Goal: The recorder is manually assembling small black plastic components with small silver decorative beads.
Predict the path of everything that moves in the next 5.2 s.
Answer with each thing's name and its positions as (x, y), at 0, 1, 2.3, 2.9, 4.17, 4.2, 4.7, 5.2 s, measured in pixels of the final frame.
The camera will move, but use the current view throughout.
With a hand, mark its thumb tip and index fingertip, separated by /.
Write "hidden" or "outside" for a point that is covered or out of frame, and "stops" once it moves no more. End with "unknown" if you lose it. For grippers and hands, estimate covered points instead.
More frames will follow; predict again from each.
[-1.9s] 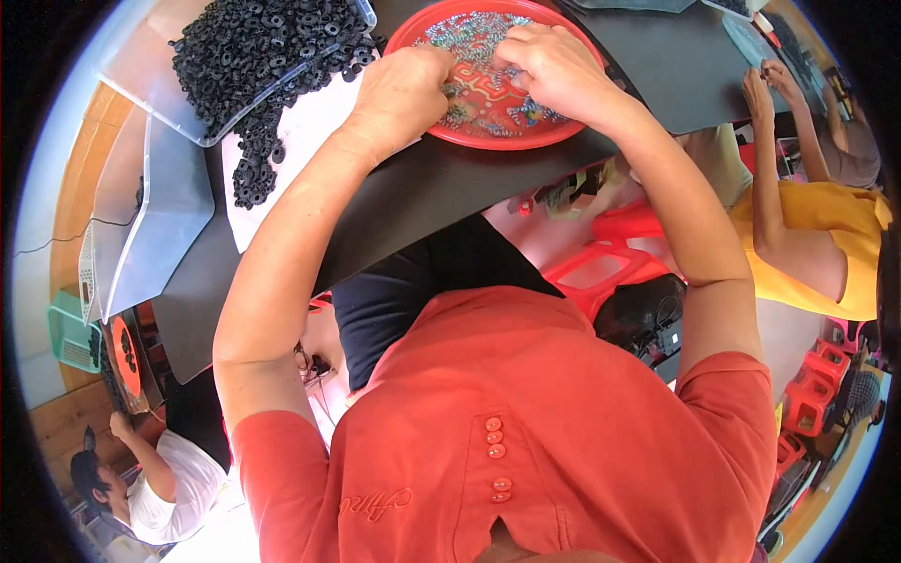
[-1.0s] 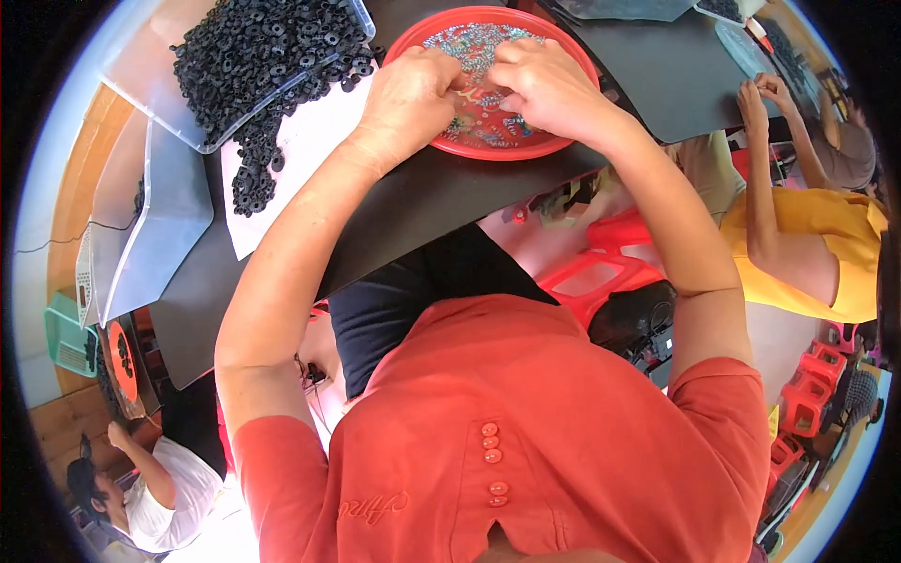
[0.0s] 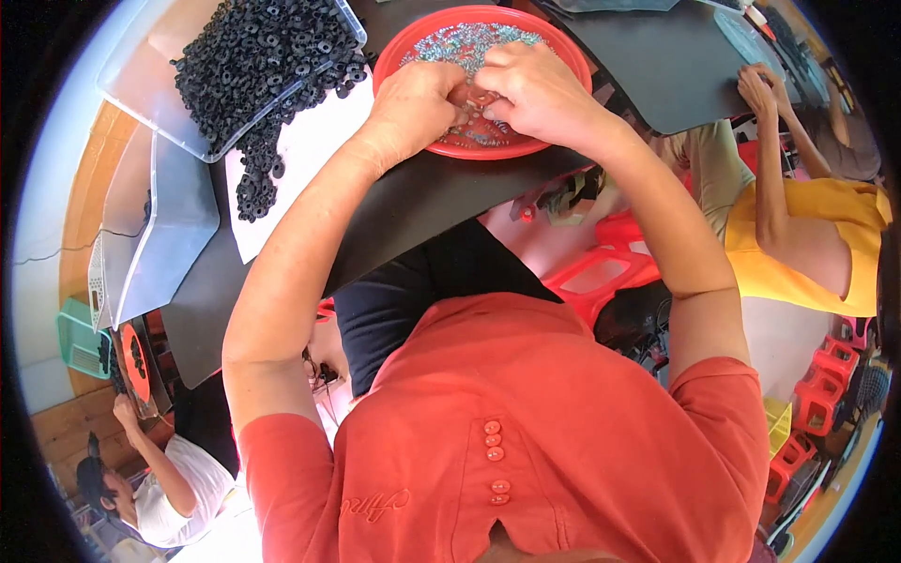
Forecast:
left hand: (462, 115)/(451, 106) (409, 132)/(417, 123) (391, 170)/(392, 162) (435, 123)/(437, 108) (419, 91)/(415, 86) (421, 93)/(415, 88) (401, 92)/(397, 89) (402, 91)/(396, 89)
right hand: (492, 103)/(492, 90) (475, 113)/(461, 103) (497, 92)/(494, 88) (480, 83)/(463, 74) (476, 78)/(459, 63) (479, 75)/(462, 61) (449, 59)/(433, 53) (451, 46)/(446, 41)

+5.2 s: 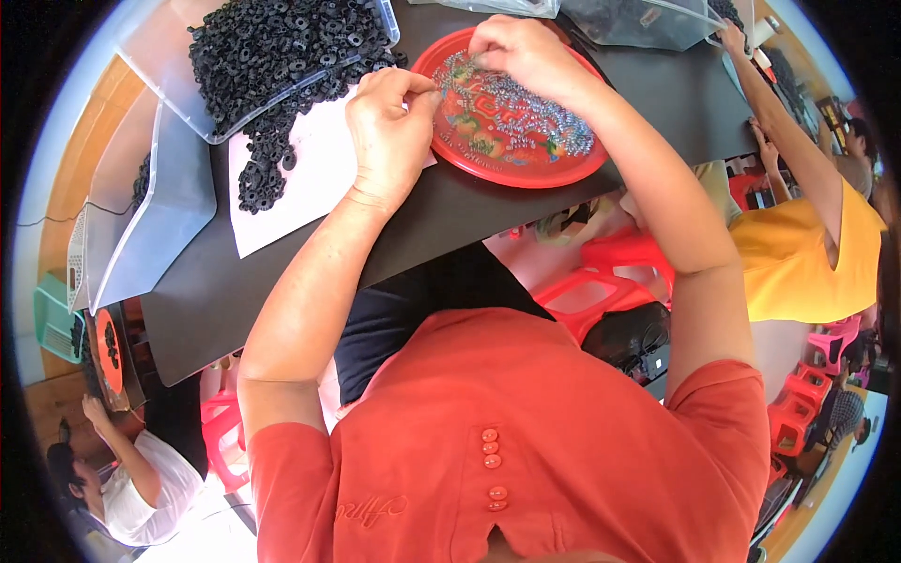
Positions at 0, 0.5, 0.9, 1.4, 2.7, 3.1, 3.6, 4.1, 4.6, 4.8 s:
tangled clump of small silver pieces: (473, 65) (482, 58) (475, 58) (479, 62) (484, 69) (477, 72) (486, 67) (477, 83) stops
left hand: (433, 99)/(428, 96) (484, 77)/(475, 71) (464, 62)/(467, 63) (467, 69)/(466, 71) (475, 84)/(472, 85) (482, 90)/(472, 93) (476, 76)/(478, 87) (450, 80)/(446, 86) (470, 85)/(467, 84) (469, 75)/(472, 82)
right hand: (482, 61)/(478, 54) (494, 41)/(486, 44) (492, 43)/(482, 45) (499, 46)/(488, 47) (499, 55)/(489, 53) (481, 58)/(479, 58) (494, 50)/(489, 49) (492, 79)/(488, 75) (483, 75)/(476, 68) (487, 73)/(480, 69)

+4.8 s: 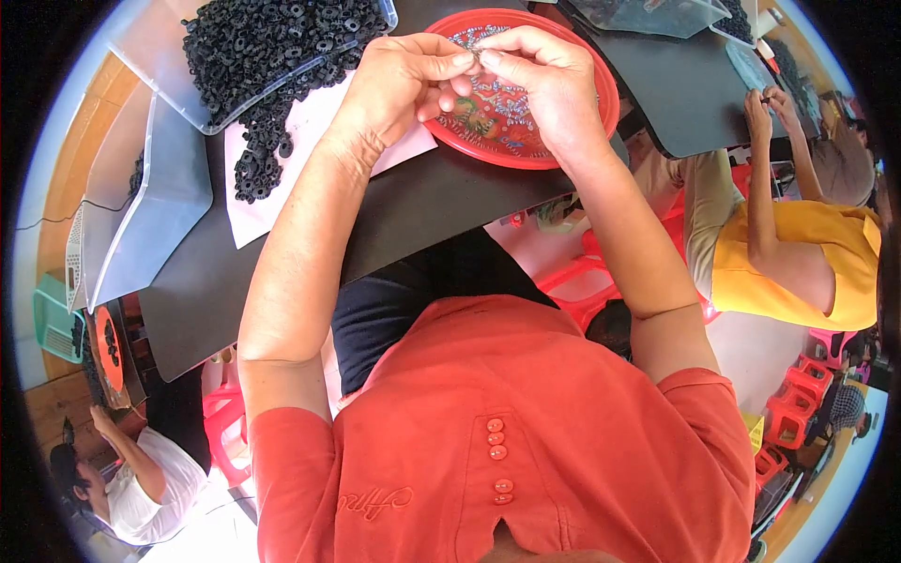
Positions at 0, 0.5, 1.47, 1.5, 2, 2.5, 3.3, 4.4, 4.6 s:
tangled clump of small silver pieces: (476, 59) (476, 79) hidden hidden hidden hidden hidden hidden hidden
small black plastic ring: hidden hidden hidden hidden hidden hidden (307, 125) (275, 114) (276, 116)
left hand: (468, 57)/(471, 64) (454, 62)/(450, 66) (393, 109)/(393, 111) (388, 139)/(387, 140) (366, 234)/(361, 232) (362, 232)/(357, 229) (291, 193)/(292, 190) (262, 120)/(275, 117) (268, 121)/(278, 117)
right hand: (487, 55)/(479, 50) (485, 79)/(482, 71) (502, 59)/(484, 58) (511, 54)/(495, 52) (303, 114)/(298, 113) (306, 133)/(300, 131) (311, 126)/(307, 119) (325, 110)/(324, 104) (301, 96)/(298, 92)

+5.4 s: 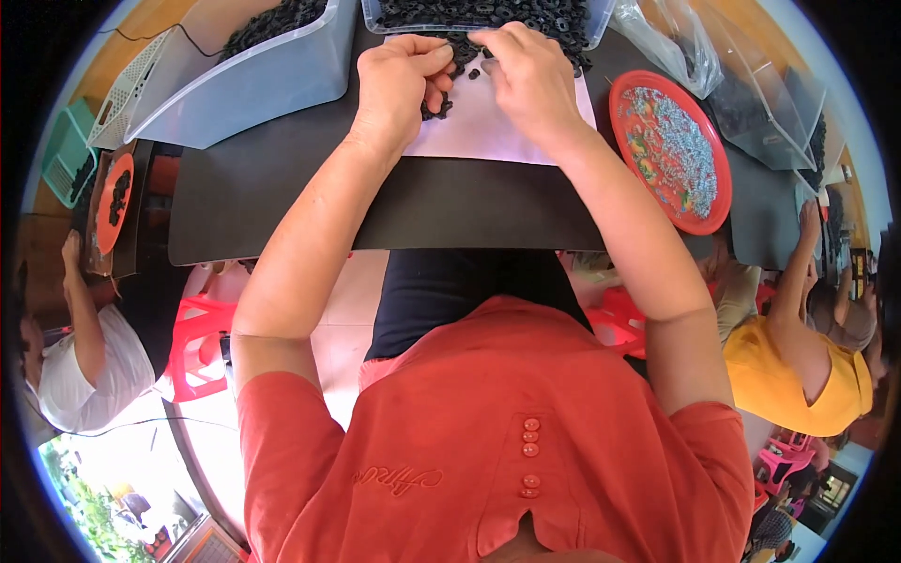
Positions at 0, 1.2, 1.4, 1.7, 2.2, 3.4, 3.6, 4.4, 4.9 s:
small black plastic ring: (456, 55) (476, 62) (475, 60) (476, 60) (472, 62) (474, 71) (475, 68) (469, 54) (471, 62)
left hand: (451, 50)/(452, 54) (473, 66)/(470, 68) (472, 66)/(469, 67) (473, 67)/(468, 67) (470, 69)/(465, 68) (472, 82)/(467, 80) (472, 78)/(466, 73) (460, 53)/(461, 56) (466, 57)/(468, 70)
right hand: (485, 65)/(467, 40) (489, 55)/(479, 46) (489, 55)/(476, 51) (490, 57)/(481, 55) (483, 63)/(479, 61) (475, 80)/(485, 70) (485, 72)/(485, 62) (471, 71)/(477, 49) (463, 74)/(490, 68)

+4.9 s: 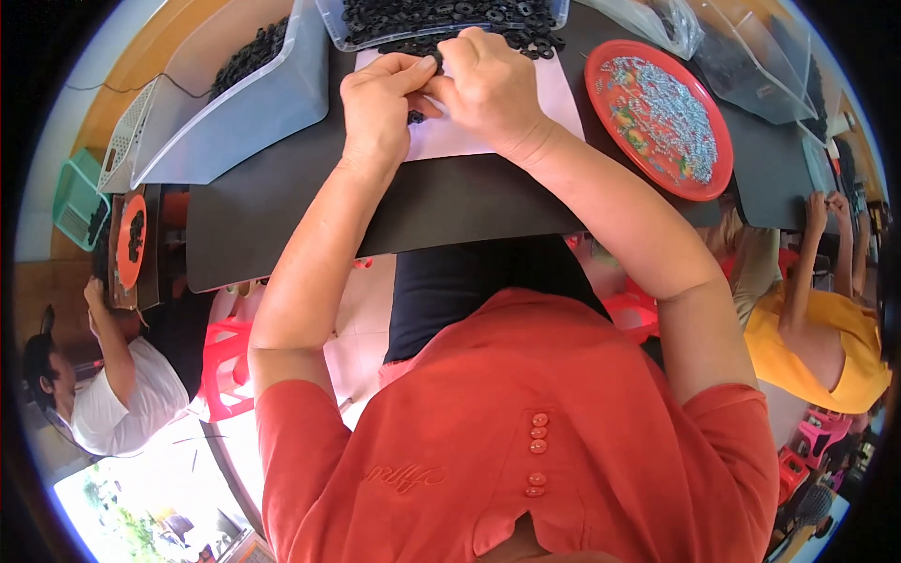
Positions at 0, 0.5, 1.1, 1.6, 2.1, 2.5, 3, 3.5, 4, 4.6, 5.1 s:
small black plastic ring: (436, 63) (389, 33) hidden hidden hidden hidden hidden hidden hidden hidden hidden
handful of black plastic rings: hidden hidden hidden hidden hidden hidden hidden (480, 2) (471, 23) (451, 72) (474, 88)
left hand: (431, 59)/(436, 71) (385, 30)/(389, 39) (399, 40)/(396, 31) (412, 68)/(387, 52) (414, 69)/(384, 53) (425, 76)/(393, 58) (429, 74)/(396, 58) (429, 73)/(396, 57) (425, 69)/(391, 50) (428, 70)/(410, 46) (429, 67)/(406, 52)
right hand: (431, 76)/(455, 65) (450, 48)/(463, 29) (569, 47)/(568, 45) (562, 44)/(558, 41) (534, 46)/(532, 44) (500, 35)/(489, 32) (497, 42)/(483, 25) (490, 12)/outside (454, 1)/outside (433, 55)/(434, 36) (561, 31)/(560, 28)

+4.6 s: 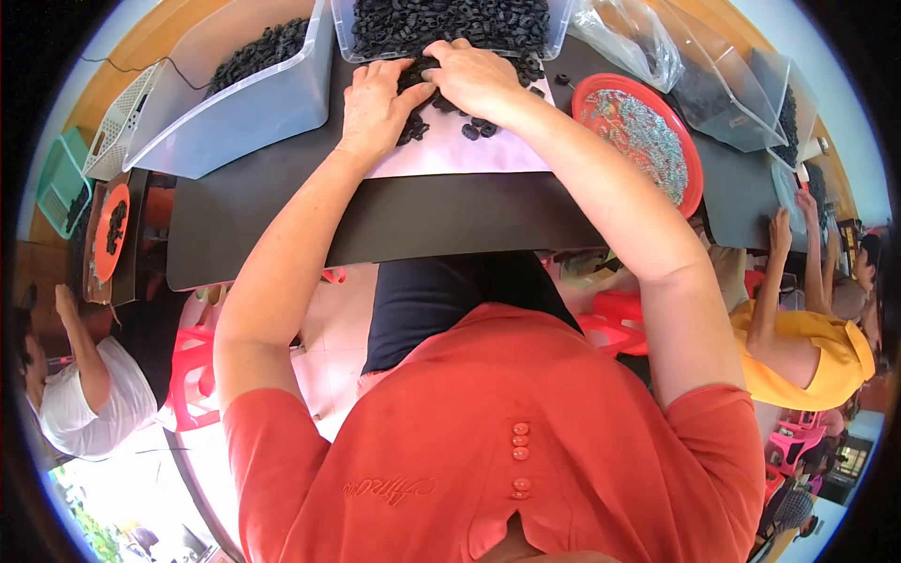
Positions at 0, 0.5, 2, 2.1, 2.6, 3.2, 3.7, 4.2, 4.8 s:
handful of black plastic rings: (448, 93) (472, 109) (472, 109) (472, 109) (472, 109) (472, 109) (472, 109) (472, 109) hidden
small black plastic ring: (562, 79) hidden (530, 84) (503, 92) hidden hidden hidden hidden hidden
small black plastic ring: hidden hidden hidden hidden hidden (560, 199) (557, 196) (523, 143) (497, 103)
left hand: (425, 89)/(409, 64) (427, 86)/(405, 69) (420, 75)/(395, 68) (420, 78)/(395, 71) (415, 75)/(398, 64) (433, 87)/(434, 76) (499, 117)/(499, 109) (469, 92)/(472, 84) (489, 99)/(489, 101)
right hand: (430, 75)/(432, 57) (551, 62)/(551, 58) (535, 85)/(537, 79) (512, 97)/(515, 91) (527, 154)/(529, 151) (583, 129)/(574, 118) (570, 192)/(565, 185) (538, 146)/(530, 138) (505, 107)/(513, 104)

